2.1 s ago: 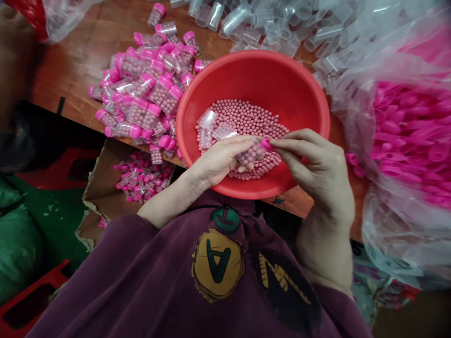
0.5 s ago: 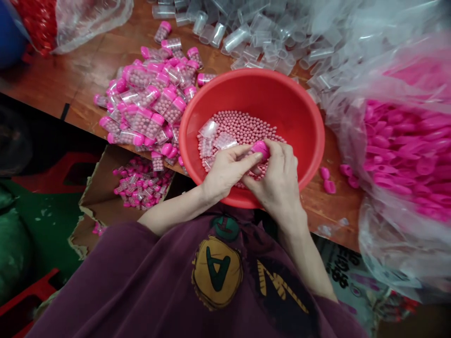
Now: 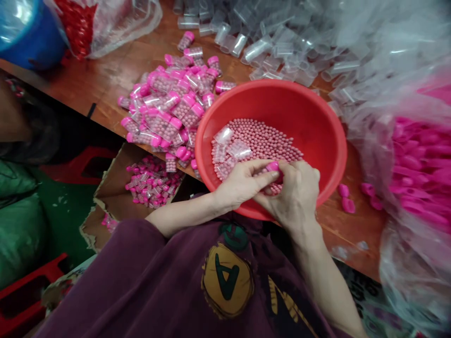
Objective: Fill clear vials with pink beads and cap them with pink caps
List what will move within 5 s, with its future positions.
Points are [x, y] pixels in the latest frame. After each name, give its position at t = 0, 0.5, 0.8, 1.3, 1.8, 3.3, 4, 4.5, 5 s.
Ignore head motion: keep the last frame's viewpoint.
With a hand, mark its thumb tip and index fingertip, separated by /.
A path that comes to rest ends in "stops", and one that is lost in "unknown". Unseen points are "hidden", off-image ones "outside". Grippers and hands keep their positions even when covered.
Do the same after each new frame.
clear plastic vial: [240, 150] [238, 150] [251, 153] [266, 170] hidden [269, 169] [265, 168] [261, 167] [263, 171]
pink flip cap: [346, 199] [346, 199] [346, 199] [346, 199] [346, 199] [285, 144] [288, 145] [269, 157] [273, 166]
left hand: [292, 169]/[285, 169] [217, 119]/[225, 104] [245, 150]/[256, 146] [273, 183]/[273, 177] [263, 131]/[259, 135] [272, 166]/[280, 164] [273, 162]/[275, 161] [277, 160]/[275, 161] [288, 175]/[278, 169]
right hand: [253, 180]/[268, 162] [243, 155]/[242, 147] [251, 161]/[248, 151] [263, 179]/[251, 186] [255, 200]/[247, 192] [289, 157]/[284, 134] [295, 159]/[288, 152] [276, 166]/[270, 162] [283, 162]/[272, 156]

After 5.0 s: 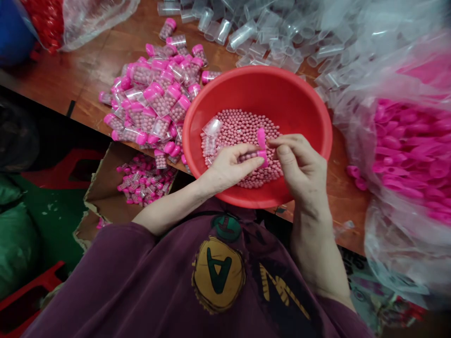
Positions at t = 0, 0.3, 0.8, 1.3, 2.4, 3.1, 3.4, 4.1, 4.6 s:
clear plastic vial: [252, 159] [251, 161] [257, 161] [267, 136] [243, 114] [250, 121] [245, 120] [239, 125] [184, 64]
pink flip cap: [262, 153] [263, 155] [270, 154] [275, 121] [247, 95] [251, 105] [246, 104] [249, 109] [190, 51]
left hand: [276, 161]/[267, 156] [267, 152]/[265, 155] [276, 168]/[271, 151] [284, 123]/[280, 131] [249, 92]/[258, 97] [265, 98]/[258, 110] [260, 111]/[258, 110] [257, 104]/[251, 130] [196, 67]/[196, 55]
right hand: [271, 148]/[261, 143] [263, 154]/[265, 143] [253, 171]/[272, 148] [258, 143]/[268, 112] [236, 120]/[250, 79] [238, 125]/[244, 102] [234, 132]/[241, 99] [235, 135]/[243, 117] [227, 127]/[224, 107]

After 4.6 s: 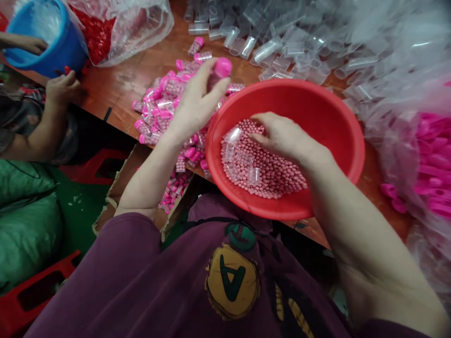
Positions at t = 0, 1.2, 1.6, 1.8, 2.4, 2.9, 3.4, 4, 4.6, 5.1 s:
clear plastic vial: hidden [290, 141] [298, 143] [303, 144] [316, 147] [290, 154] [293, 153] [289, 143] [295, 149] [289, 153]
pink flip cap: hidden hidden hidden [423, 203] [409, 191] [332, 138] [323, 138] [324, 141] [339, 150] [306, 140]
left hand: [227, 82]/[227, 71] [286, 148]/[305, 137] [270, 127]/[268, 131] [276, 146]/[273, 149] [322, 160]/[326, 150] [305, 137]/[314, 146] [307, 152]/[304, 147] [288, 154]/[305, 132] [299, 146]/[308, 140] [303, 147]/[301, 150]
right hand: [248, 137]/[246, 117] [293, 148]/[291, 158] [366, 131]/[373, 122] outside [391, 163]/[380, 170] [347, 134]/[361, 136] [326, 145]/[319, 134] [325, 149]/[325, 135] [337, 137]/[340, 129] [312, 145]/[306, 134]

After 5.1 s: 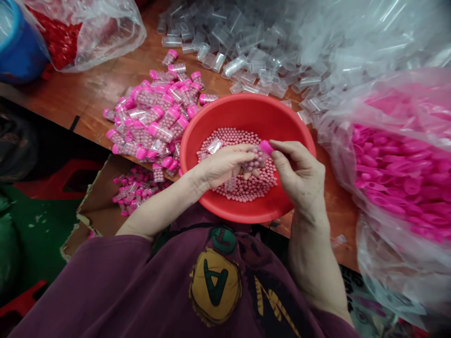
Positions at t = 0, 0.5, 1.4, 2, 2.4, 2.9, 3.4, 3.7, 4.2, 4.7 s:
clear plastic vial: [254, 160] [254, 153] [256, 156] [248, 155] [256, 158] [257, 159] [262, 163] [261, 166] [258, 163] [258, 167]
pink flip cap: [266, 147] [266, 142] [266, 148] [260, 149] [266, 150] [267, 151] [273, 155] [271, 160] [268, 156] [267, 160]
left hand: [263, 154]/[263, 157] [258, 147]/[270, 144] [276, 149]/[272, 148] [268, 148]/[263, 149] [271, 150]/[267, 147] [271, 165]/[266, 146] [272, 155]/[276, 160] [272, 157]/[275, 165] [271, 153]/[272, 161] [279, 160]/[279, 160]
right hand: [271, 152]/[265, 142] [274, 147]/[270, 139] [273, 150]/[264, 143] [272, 163]/[285, 138] [244, 168]/[262, 140] [256, 164]/[263, 141] [275, 159]/[269, 144] [273, 164]/[266, 150] [250, 174]/[269, 140] [249, 172]/[263, 147]

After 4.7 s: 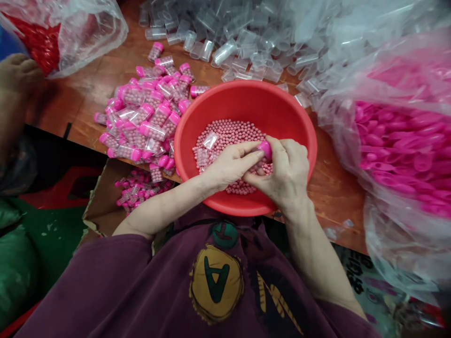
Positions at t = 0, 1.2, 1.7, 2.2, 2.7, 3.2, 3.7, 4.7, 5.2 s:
clear plastic vial: [256, 158] [230, 146] [243, 136] [142, 92] hidden hidden hidden hidden hidden
pink flip cap: [265, 149] [250, 145] [250, 124] hidden hidden hidden hidden hidden hidden
clear plastic vial: hidden hidden hidden [232, 172] [249, 138] [246, 140] [247, 146] [250, 159] [256, 151]
left hand: [276, 148]/[277, 148] [262, 161]/[264, 153] [251, 128]/[248, 128] unknown
right hand: [247, 164]/[259, 136] [231, 159]/[244, 135] [247, 151]/[265, 117] [232, 180]/[227, 171] [242, 151]/[244, 132] [251, 146]/[251, 130] [295, 152]/[296, 141] [256, 164]/[256, 154] [297, 148]/[296, 146]

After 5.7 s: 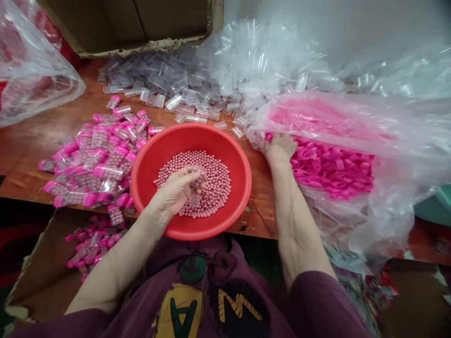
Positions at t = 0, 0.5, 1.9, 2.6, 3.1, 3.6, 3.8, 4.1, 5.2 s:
pink flip cap: hidden [238, 161] [208, 170] [207, 172] [210, 166] [211, 169] [209, 167] [204, 166] [208, 170]
left hand: [205, 172]/[202, 171] [203, 167]/[201, 166] [210, 171]/[210, 168] [208, 169]/[207, 166] [206, 166]/[202, 156] [210, 168]/[205, 163] [209, 168]/[210, 166] stops
right hand: [266, 137]/[270, 141] [240, 172]/[238, 159] [212, 169]/[211, 172] [217, 178]/[226, 158] [196, 185]/[209, 156] [198, 183]/[208, 160] [196, 189]/[206, 158] [201, 190]/[203, 157] [198, 185]/[202, 157]

